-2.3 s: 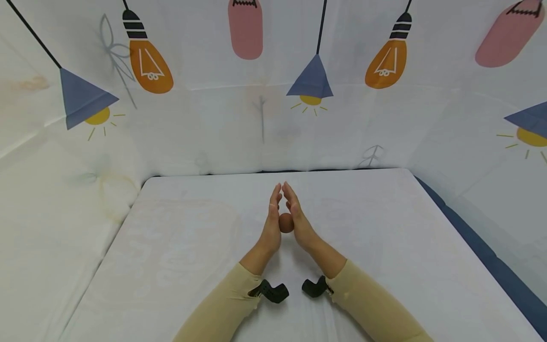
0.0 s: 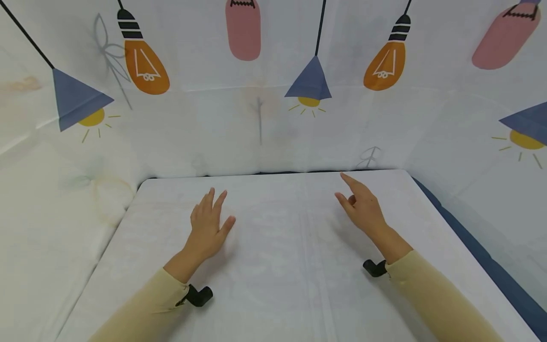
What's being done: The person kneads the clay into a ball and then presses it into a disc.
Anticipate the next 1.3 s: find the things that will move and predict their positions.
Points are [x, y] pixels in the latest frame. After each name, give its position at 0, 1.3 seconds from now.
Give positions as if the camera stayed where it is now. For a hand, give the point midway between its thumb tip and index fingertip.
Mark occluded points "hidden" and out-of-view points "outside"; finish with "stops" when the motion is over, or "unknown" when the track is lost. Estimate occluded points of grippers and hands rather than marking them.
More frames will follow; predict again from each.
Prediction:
left hand: [230, 205] [224, 225]
right hand: [342, 185] [330, 216]

